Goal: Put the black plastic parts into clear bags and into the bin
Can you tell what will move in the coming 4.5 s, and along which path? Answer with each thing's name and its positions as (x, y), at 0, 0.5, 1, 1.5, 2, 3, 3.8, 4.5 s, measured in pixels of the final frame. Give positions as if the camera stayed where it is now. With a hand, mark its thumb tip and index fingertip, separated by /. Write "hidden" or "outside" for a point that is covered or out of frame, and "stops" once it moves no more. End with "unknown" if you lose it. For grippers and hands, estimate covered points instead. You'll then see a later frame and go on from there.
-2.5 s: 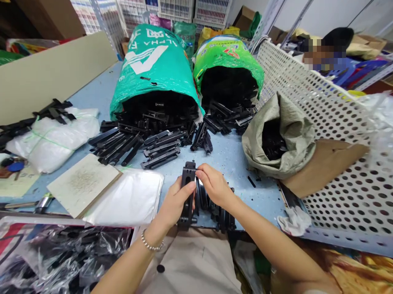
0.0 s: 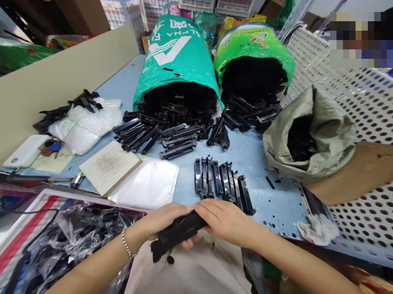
bunch of black plastic parts: (179, 231) (189, 198) (194, 194) (184, 189) (168, 173) (169, 178) (170, 178) (173, 199)
right hand: (205, 223)/(191, 213) (198, 220)/(199, 197) (193, 214)/(194, 201) (186, 203)/(183, 198) (172, 188)/(166, 187) (174, 188)/(170, 192) (172, 188)/(170, 191) (180, 205)/(168, 212)

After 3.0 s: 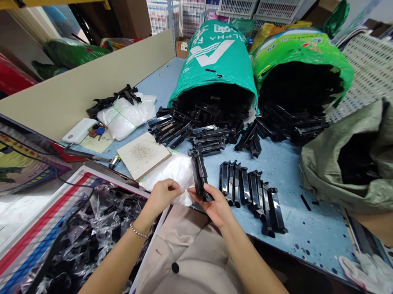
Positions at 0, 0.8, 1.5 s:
bunch of black plastic parts: (200, 175) (199, 175) (202, 196)
left hand: (185, 190)/(180, 193) (182, 186)/(181, 190) (172, 186)/(180, 177)
right hand: (204, 185)/(199, 189) (202, 185)/(198, 187) (211, 203)/(196, 208)

